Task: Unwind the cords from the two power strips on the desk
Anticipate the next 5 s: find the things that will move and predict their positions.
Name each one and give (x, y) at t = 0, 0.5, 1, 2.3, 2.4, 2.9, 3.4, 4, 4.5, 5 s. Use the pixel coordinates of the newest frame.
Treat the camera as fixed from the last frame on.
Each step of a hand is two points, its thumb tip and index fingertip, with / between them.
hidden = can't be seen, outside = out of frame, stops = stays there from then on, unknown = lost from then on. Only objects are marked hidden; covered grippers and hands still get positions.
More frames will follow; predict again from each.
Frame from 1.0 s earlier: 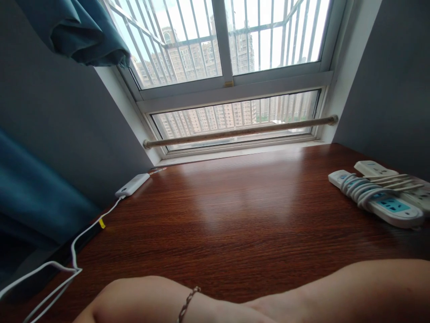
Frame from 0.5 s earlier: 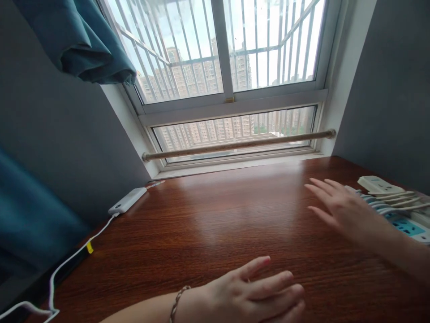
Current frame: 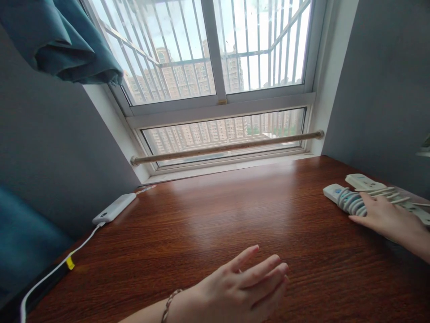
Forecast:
white power strip with blue sockets: (356, 205) (328, 141) (246, 160) (252, 153) (248, 149) (253, 167) (258, 143) (244, 160) (246, 165) (254, 151)
left hand: (268, 298)/(285, 286) (247, 204)/(257, 181) (232, 176)/(232, 153) (229, 169)/(229, 147) (226, 165)/(224, 143) (229, 178)/(233, 157) (233, 170)/(226, 146) (222, 172)/(225, 148) (226, 180)/(227, 154) (225, 175)/(220, 145)
right hand: (350, 213)/(358, 197) (326, 165)/(324, 130) (257, 174)/(242, 150) (265, 172)/(267, 180) (262, 183)/(261, 189) (276, 149)/(284, 157) (264, 168)/(270, 174) (262, 177)/(254, 176) (282, 140)/(281, 141) (266, 162)/(266, 165)

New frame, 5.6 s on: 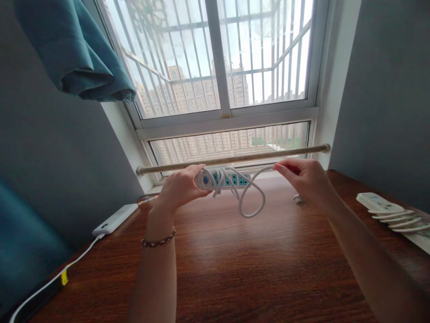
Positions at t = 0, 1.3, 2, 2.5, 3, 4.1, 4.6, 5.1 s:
white power strip with blue sockets: (225, 179) (237, 154) (243, 182) (221, 174) (230, 180) (236, 211) (243, 244) (235, 260)
left hand: (211, 189)/(208, 165) (227, 174)/(207, 154) (223, 187)/(225, 163) (205, 188)/(198, 163) (209, 195)/(207, 172) (215, 214)/(221, 197) (221, 245)/(230, 218) (211, 256)/(224, 229)
right hand: (275, 167)/(274, 172) (241, 211)/(238, 197) (279, 159)/(284, 174) (312, 151)/(314, 162) (309, 154)/(312, 162) unknown

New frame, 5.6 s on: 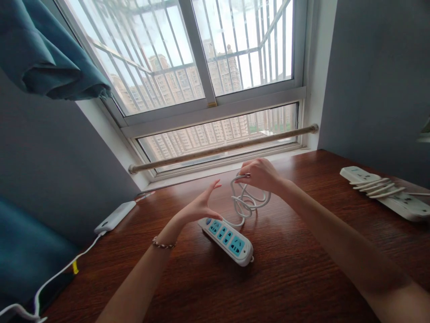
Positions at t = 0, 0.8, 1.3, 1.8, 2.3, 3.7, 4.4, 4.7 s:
white power strip with blue sockets: (226, 239) (230, 256) (240, 268) (243, 263) (243, 263) (245, 264) stops
left hand: (221, 221)/(221, 183) (230, 190)/(228, 192) (219, 183)/(220, 188) (233, 196)/(231, 191) (232, 202)/(234, 191) (224, 187)/(225, 183) (214, 180)/(218, 179) (201, 175)/(195, 170)
right hand: (237, 181)/(241, 179) (241, 168)/(238, 163) (237, 177)/(236, 178) (237, 171)/(233, 169) (246, 157)/(252, 152) (237, 187)/(238, 180) (231, 192)/(223, 182) (230, 189)/(227, 177)

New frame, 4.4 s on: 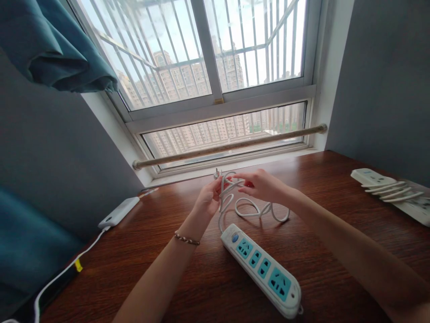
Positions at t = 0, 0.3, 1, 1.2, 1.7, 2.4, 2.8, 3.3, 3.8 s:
white power strip with blue sockets: (259, 266) (261, 266) (239, 261) (233, 224) (206, 212) (204, 212) (210, 209) (212, 207) (214, 207)
left hand: (222, 178)/(227, 177) (209, 172)/(204, 167) (132, 166)/(113, 159) (101, 160)/(103, 157) (142, 161)/(147, 156) (191, 172)/(192, 167) (195, 206)/(190, 194) (200, 213)/(189, 200) (206, 217)/(198, 203)
right hand: (240, 191)/(232, 181) (240, 187)/(236, 175) (237, 269)/(231, 249) (234, 231)/(223, 218) (211, 215)/(198, 208) (177, 171)/(182, 166) (191, 167)/(193, 163) (211, 173)/(211, 177) (213, 188)/(214, 182)

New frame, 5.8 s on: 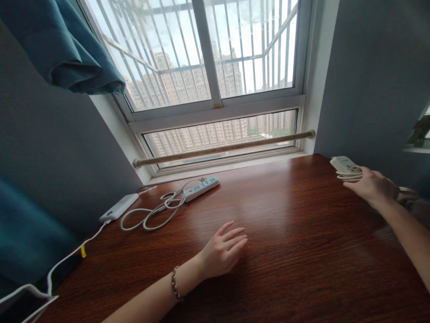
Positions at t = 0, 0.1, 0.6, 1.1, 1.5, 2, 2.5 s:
plain off-white power strip: hidden (344, 171) (236, 200) (222, 119) (232, 162) (218, 149) (209, 140)
left hand: (238, 253)/(251, 245) (239, 251)/(251, 241) (214, 217)/(227, 209) (215, 139)/(211, 131) (222, 170)/(225, 156) (196, 152)/(200, 151) (191, 147)/(211, 149)

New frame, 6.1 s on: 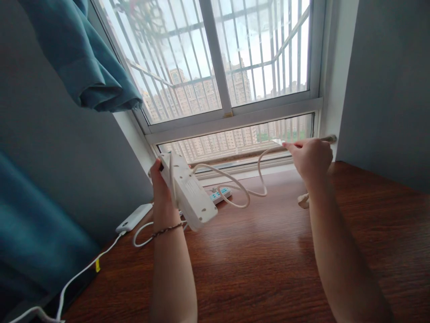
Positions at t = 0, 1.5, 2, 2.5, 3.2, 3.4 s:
plain off-white power strip: (187, 190) (203, 202) (197, 190) (188, 190) (195, 191) (197, 192)
right hand: (286, 143)/(294, 144) (282, 134)/(281, 136) (284, 134)/(284, 133) (298, 130)/(294, 150) (297, 122)/(276, 137) (285, 128)/(267, 143)

